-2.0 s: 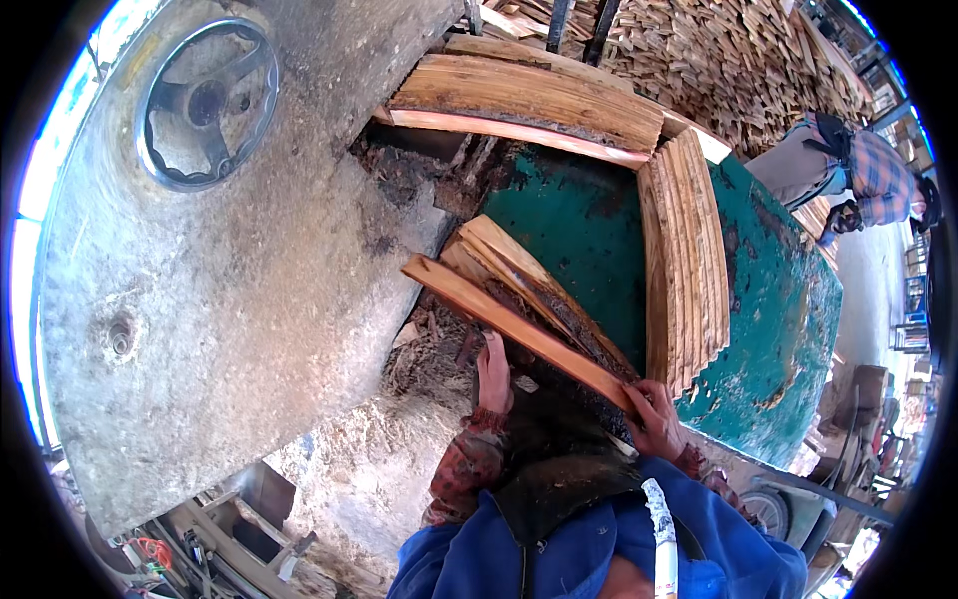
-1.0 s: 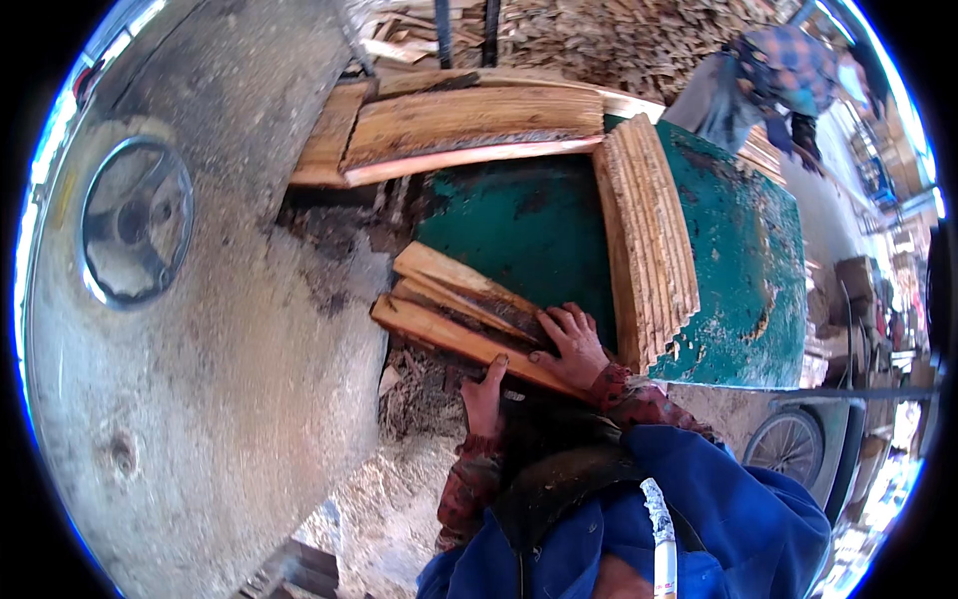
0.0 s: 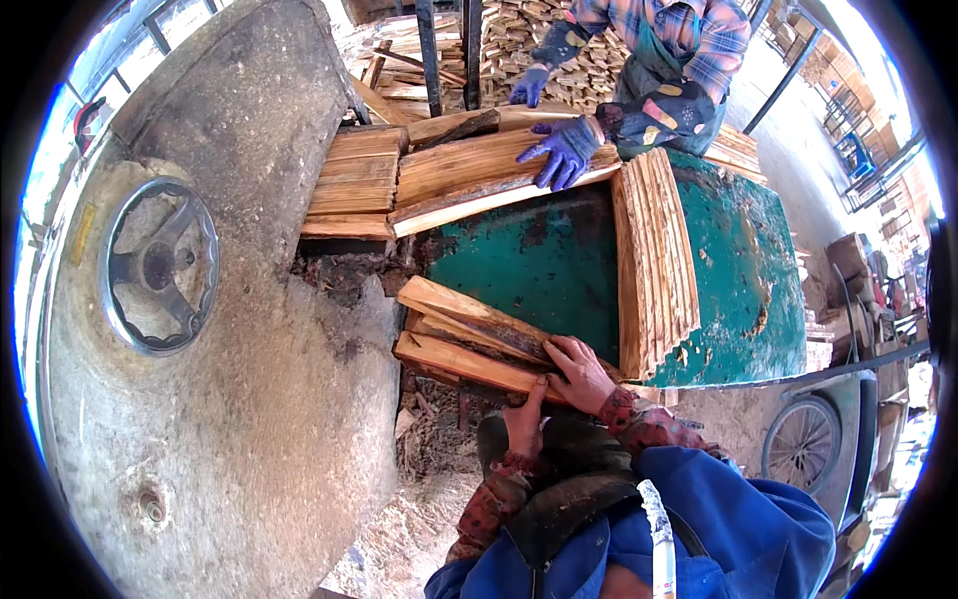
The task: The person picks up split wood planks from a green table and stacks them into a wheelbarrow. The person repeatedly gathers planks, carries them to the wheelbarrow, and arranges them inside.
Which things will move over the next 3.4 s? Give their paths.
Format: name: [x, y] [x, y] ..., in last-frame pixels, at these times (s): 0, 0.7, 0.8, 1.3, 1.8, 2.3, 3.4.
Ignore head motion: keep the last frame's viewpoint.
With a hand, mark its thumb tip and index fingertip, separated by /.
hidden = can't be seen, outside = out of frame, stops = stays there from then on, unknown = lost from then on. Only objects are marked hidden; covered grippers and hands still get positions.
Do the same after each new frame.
bundle of split wood planks: [491, 350] [497, 366] [503, 367] [508, 373] [501, 360] [506, 364] [512, 362]
tan plank with dark streak: [482, 317] [471, 295] [456, 296] [447, 296] [487, 326] [507, 337] [516, 342]
left hand: [541, 379]/[532, 369] [541, 380]/[531, 373] [542, 381]/[533, 372] [541, 380]/[528, 376] [536, 387]/[529, 378] [535, 408]/[522, 388] [543, 385]/[524, 371]
right hand: [553, 377]/[549, 343] [544, 343]/[539, 310] [538, 333]/[533, 297] [534, 330]/[519, 296] [577, 376]/[561, 345] [591, 400]/[584, 365] [505, 306]/[493, 289]

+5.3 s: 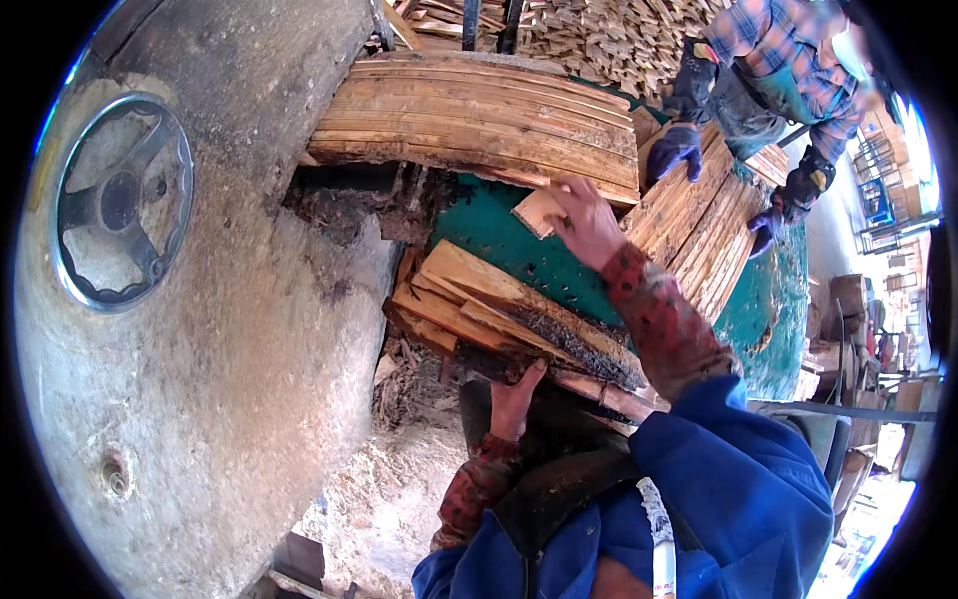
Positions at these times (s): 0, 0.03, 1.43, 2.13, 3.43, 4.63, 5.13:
bundle of split wood planks: [512, 323] [513, 323] [512, 353] [497, 315] [525, 331] [528, 329] [516, 337]
reddish bark-covered plank: [472, 162] [478, 161] [562, 282] [499, 277] [565, 304] [576, 303] [555, 287]
right hand: [550, 231]/[546, 203] [552, 218]/[549, 187] [622, 348]/[618, 331] [554, 338]/[555, 288] [558, 397]/[553, 376] [560, 387]/[557, 370] [582, 276]/[584, 240]

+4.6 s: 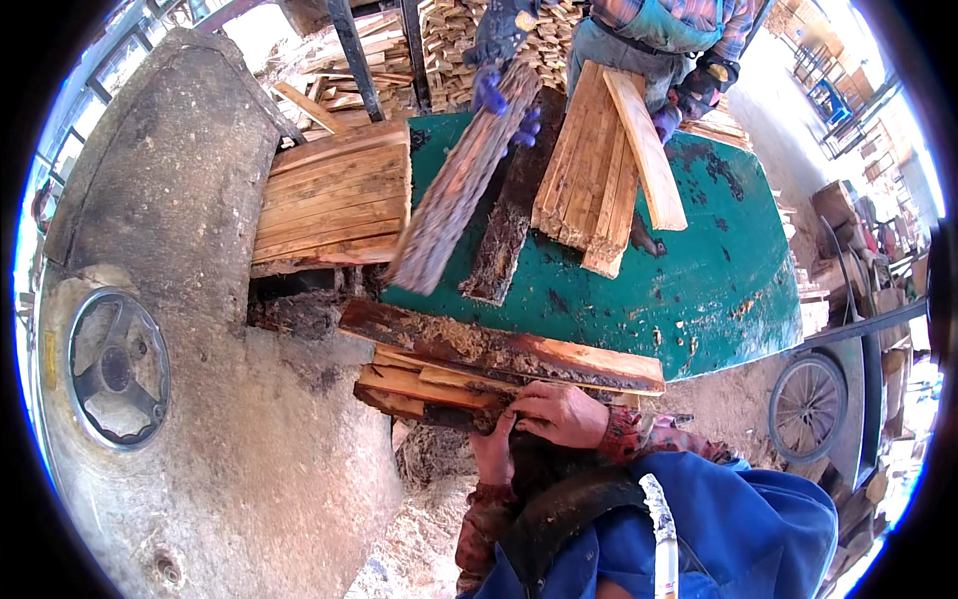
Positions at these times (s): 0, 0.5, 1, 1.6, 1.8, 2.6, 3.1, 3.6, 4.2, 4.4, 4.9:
bundle of split wood planks: [486, 377] [486, 384] [493, 378] [495, 383] [499, 382] [483, 374] [482, 375] [496, 369] [469, 364] stops
reddish bark-covered plank: [501, 350] [488, 337] [497, 335] [507, 326] [510, 323] [481, 315] [462, 310] [491, 314] [453, 307] [449, 306] [456, 318]
pale rough-sawn plank: [464, 177] [464, 177] [468, 256] [490, 332] [485, 354] [489, 357] [493, 357] [482, 342] [455, 337] [456, 338] [464, 346]
wide dark bark plank: hidden hidden [357, 266] [357, 266] [357, 266] [382, 272] [417, 274] [478, 381] [472, 373] [469, 370] [476, 381]
right hand: [523, 424]/[516, 409] [511, 318]/[499, 285] [508, 247]/[460, 230] [553, 361]/[539, 307] [533, 395]/[529, 350] [492, 310]/[477, 279] [525, 290]/[519, 269] [611, 390]/[606, 374] [531, 342]/[524, 308] [520, 336]/[518, 303] [521, 351]/[522, 323]

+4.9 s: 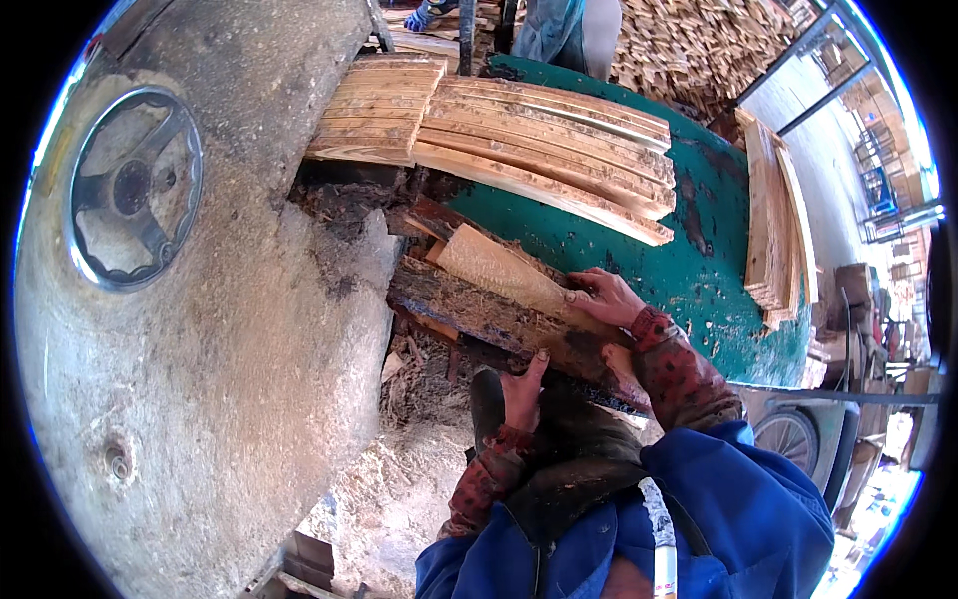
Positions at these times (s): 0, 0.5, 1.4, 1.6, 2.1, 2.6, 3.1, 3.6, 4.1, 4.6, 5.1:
bundle of split wood planks: [509, 302] [523, 330] [558, 359] [571, 371] [661, 413] [726, 457] [760, 446] [783, 454] [792, 467] [804, 464] [818, 419]
reddish bark-covered plank: [509, 252] [542, 287] [610, 328] [628, 346] [728, 409] [775, 467] [797, 458] [812, 466] [819, 474] hidden hidden
pale rough-sawn plank: [516, 279] [541, 316] [599, 361] [614, 374] [708, 431] [761, 478] [788, 462] [806, 467] [813, 478] hidden hidden
wide dark bark plank: [509, 322] [525, 357] [558, 388] [569, 396] [659, 433] [731, 466] [767, 449] [790, 458] [801, 467] [815, 464] hidden
left hand: [542, 353]/[536, 349] [544, 381]/[539, 371] [572, 419]/[558, 393] [581, 432]/[563, 405] [670, 476]/[660, 446] [738, 501]/[734, 479] [777, 469]/[772, 457] [799, 473]/[794, 462] [809, 484]/[804, 478] [831, 460]/[824, 461] [833, 414]/[829, 409]
right hand: [567, 301]/[569, 277] [596, 329]/[594, 317] [631, 394]/[625, 391] [642, 411]/[631, 408] [717, 474]/[705, 466] [754, 510]/[744, 504] [784, 488]/[773, 487] [802, 489]/[792, 488] [807, 497]/[799, 497] [818, 481]/[812, 481] [830, 445]/[822, 449]

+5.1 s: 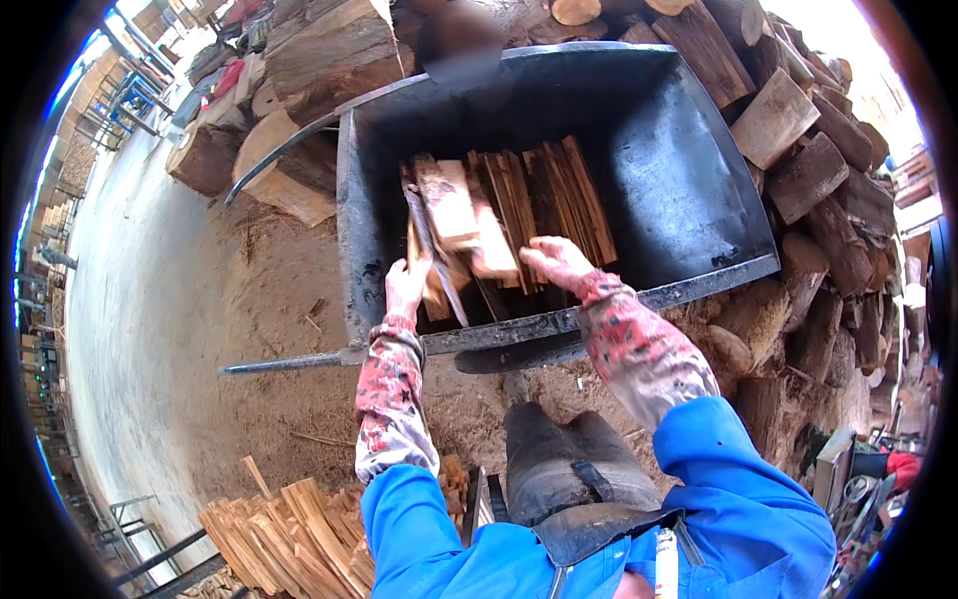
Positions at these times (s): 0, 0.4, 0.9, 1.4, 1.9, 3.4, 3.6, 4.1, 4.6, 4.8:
bundle of split wood planks: [452, 232] [468, 218] stops
flat brown bark slab: [685, 353] [685, 353] [685, 353] [685, 353] [670, 340] [771, 150] [703, 136] hidden hidden hidden
left hand: [433, 252]/[425, 262] [479, 286]/[464, 283] [639, 257]/[628, 244] [640, 223]/[614, 214] [663, 226]/[641, 220] [686, 263]/[673, 260] [686, 267]/[676, 262] [726, 305]/[724, 290] [672, 322]/[660, 318] [630, 299]/[623, 293]
right hand: [533, 252]/[541, 245] [589, 359]/[594, 341] [638, 406]/[635, 404] [666, 401]/[665, 405] [680, 357]/[686, 346] [797, 125]/[789, 121] [728, 143]/[723, 139] [781, 297]/[777, 295] [695, 380]/[692, 380] [688, 370]/[687, 368]

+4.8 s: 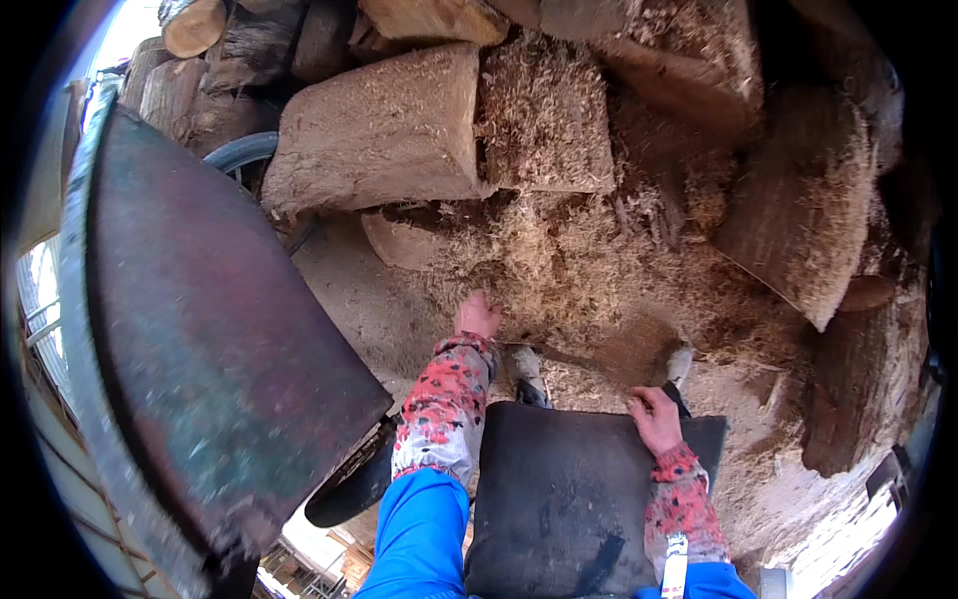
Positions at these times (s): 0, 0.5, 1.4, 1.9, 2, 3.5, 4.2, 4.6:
half-round wood slice: [407, 240] [405, 239] [412, 250] [549, 280] [570, 288] hidden [161, 500] [161, 500]
left hand: [497, 306]/[484, 302] [449, 248]/[444, 223] [456, 270]/[465, 250] [561, 294]/[569, 241] [573, 302]/[579, 245] outside [317, 596]/[301, 588] [275, 558]/[238, 527]
right hand: [633, 404]/[636, 393] [630, 389]/[634, 372] [607, 388]/[611, 366] [623, 371]/[629, 358] [627, 370]/[631, 360] unknown

